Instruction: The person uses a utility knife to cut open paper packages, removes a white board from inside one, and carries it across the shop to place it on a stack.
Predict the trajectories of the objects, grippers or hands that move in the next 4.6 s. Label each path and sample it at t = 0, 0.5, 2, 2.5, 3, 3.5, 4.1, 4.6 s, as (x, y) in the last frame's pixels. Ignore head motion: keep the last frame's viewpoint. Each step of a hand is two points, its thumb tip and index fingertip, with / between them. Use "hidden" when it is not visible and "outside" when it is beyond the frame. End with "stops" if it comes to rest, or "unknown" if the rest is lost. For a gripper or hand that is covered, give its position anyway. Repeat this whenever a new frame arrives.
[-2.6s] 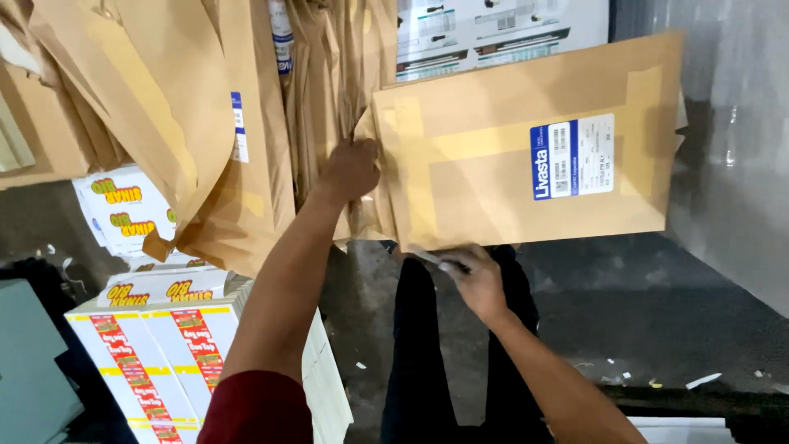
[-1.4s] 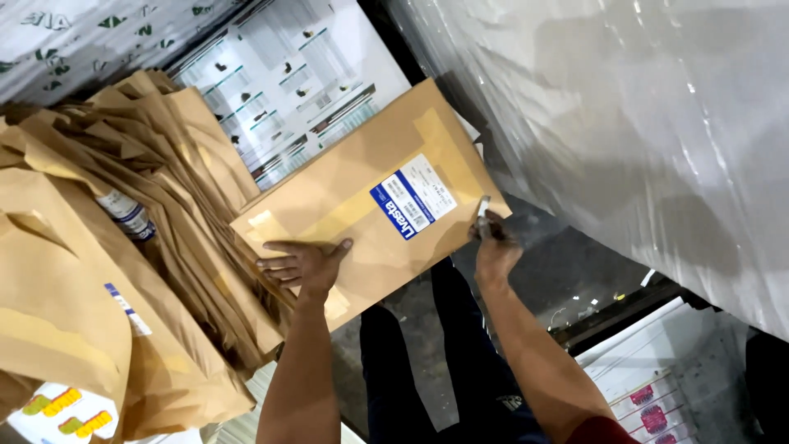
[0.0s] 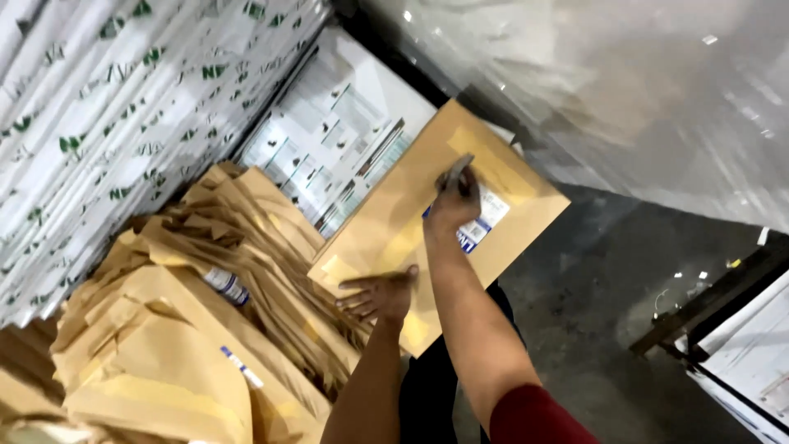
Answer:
brown paper package with blue label: (434, 224) (428, 220) (419, 237) (426, 224) (409, 243) (389, 249) (391, 236) (394, 235)
utility knife: (456, 173) (452, 128) (412, 205) (410, 203) (442, 193) (505, 157) (518, 153) (509, 154)
left hand: (412, 264)/(338, 287) (413, 259)/(337, 283) (322, 286)/(308, 281) (321, 289)/(310, 282) (336, 317)/(302, 315) (451, 195)/(463, 168) (465, 161)/(466, 152) (476, 164)/(473, 175)
right hand: (456, 167)/(461, 163) (474, 117)/(475, 116) (419, 207)/(416, 201) (419, 206)/(416, 201) (449, 193)/(446, 184) (511, 163)/(512, 157) (523, 154)/(525, 150) (514, 151)/(513, 149)

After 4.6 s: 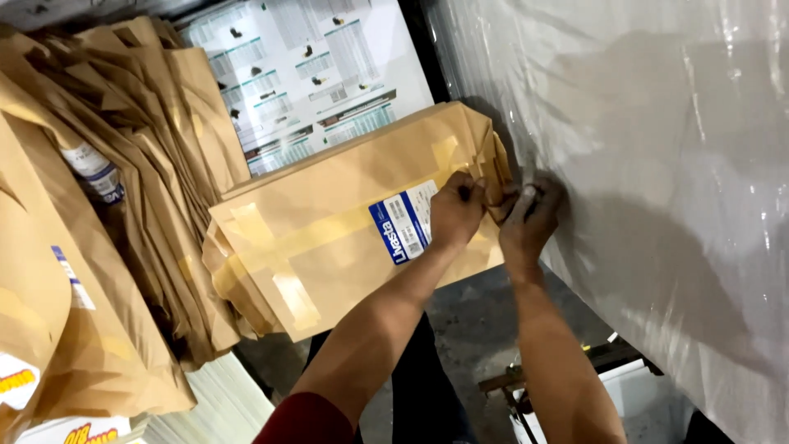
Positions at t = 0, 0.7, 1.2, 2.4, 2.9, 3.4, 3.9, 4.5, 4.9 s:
brown paper package with blue label: (364, 222) (363, 221) (367, 221) (374, 214) (356, 220) (358, 220) (357, 217) (361, 205) (370, 201)
utility knife: (524, 185) (507, 170) (487, 160) (481, 175) (453, 152) (445, 166) (421, 166) (366, 183) (390, 182)
left hand: (484, 181)/(475, 190) (473, 175)/(465, 178) (470, 192)/(467, 196) (474, 230)/(463, 232) (472, 230)/(464, 231) (473, 236)/(465, 235) (484, 252)/(471, 254) (486, 307)/(485, 295) (499, 309)/(491, 292)
right hand: (531, 185)/(530, 182) (516, 174)/(515, 167) (494, 162)/(497, 154) (492, 179)/(489, 172) (464, 148)/(467, 128) (441, 160)/(438, 147) (418, 156)/(418, 148) (354, 168)/(354, 164) (397, 166)/(398, 160)

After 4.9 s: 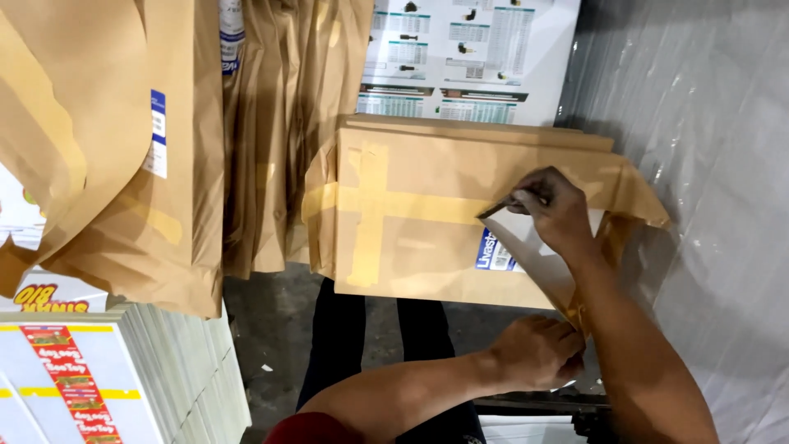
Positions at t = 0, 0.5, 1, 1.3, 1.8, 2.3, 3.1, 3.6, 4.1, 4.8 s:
brown paper package with blue label: (469, 216) (470, 217) (476, 208) (476, 207) (477, 205) (484, 207) (504, 219) (509, 230) (515, 244) (513, 239)
utility knife: (503, 205) (503, 207) (475, 196) (456, 193) (450, 196) (466, 140) (437, 202) (373, 188) (574, 215) (637, 292)
left hand: (579, 366)/(572, 346) (581, 364)/(574, 351) (576, 379)/(568, 371) (580, 386)/(584, 370) (585, 398)/(581, 379) (580, 408)/(580, 389) (592, 415)/(601, 405) unknown
right hand: (518, 193)/(520, 187) (515, 201)/(520, 198) (476, 190)/(481, 188) (459, 186)/(465, 184) (451, 185)/(456, 182) (483, 134)/(490, 129) (446, 194)/(453, 191) (376, 172)/(380, 167) (595, 200)/(600, 190) (671, 295)/(676, 291)

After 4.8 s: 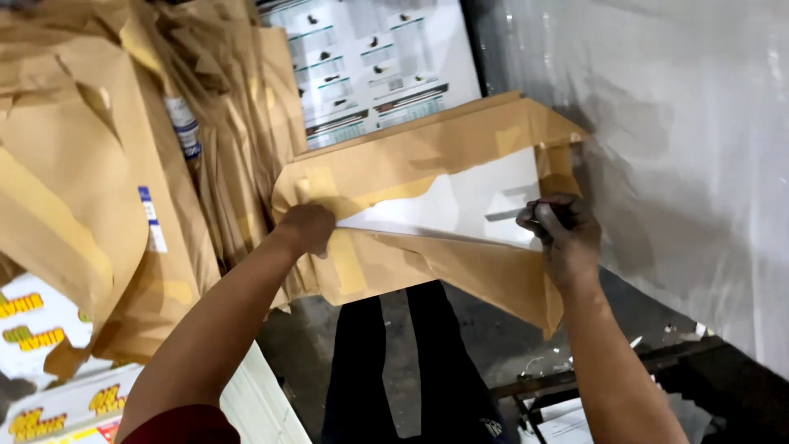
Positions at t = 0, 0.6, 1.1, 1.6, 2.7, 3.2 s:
brown paper package with blue label: (425, 207) (438, 188) (426, 201) (429, 199) (432, 167) (438, 164)
utility knife: (518, 215) outside hidden hidden hidden hidden
left hand: (324, 254)/(324, 233) (357, 215)/(349, 217) (355, 214)/(355, 213) (340, 216)/(344, 202) (314, 167)/(302, 155) (322, 160)/(300, 147)
right hand: (544, 206)/(546, 202) outside unknown

